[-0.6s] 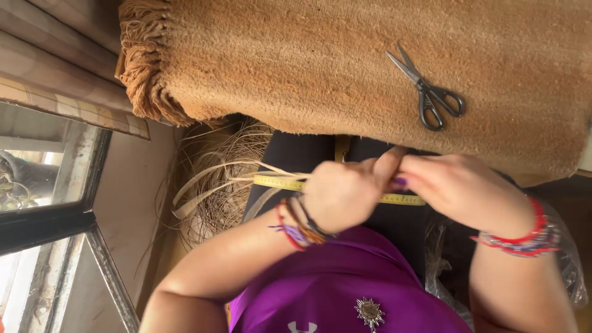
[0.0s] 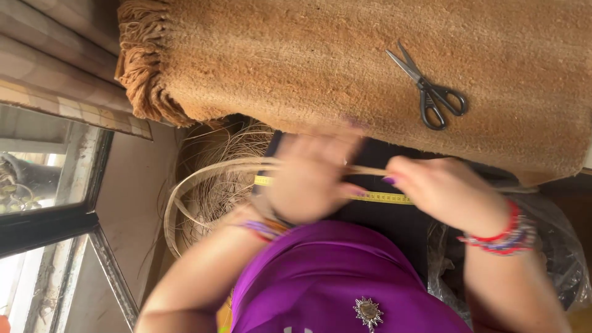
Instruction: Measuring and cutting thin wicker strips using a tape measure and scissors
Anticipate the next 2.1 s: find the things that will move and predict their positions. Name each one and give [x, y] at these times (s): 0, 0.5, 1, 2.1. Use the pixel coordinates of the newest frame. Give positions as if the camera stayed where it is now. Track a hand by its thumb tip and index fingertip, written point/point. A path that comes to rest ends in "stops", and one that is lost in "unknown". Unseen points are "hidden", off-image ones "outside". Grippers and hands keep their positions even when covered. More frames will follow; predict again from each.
bunch of thin wicker strips: [363, 170] [348, 157] [306, 169] [353, 146]
left hand: [364, 195]/[360, 134] [255, 156]/[278, 143] [380, 198]/[383, 147] [351, 153]/[345, 152]
right hand: [393, 182]/[399, 182] [447, 175]/[441, 178] [382, 184]/[389, 190] [437, 122]/[446, 84]

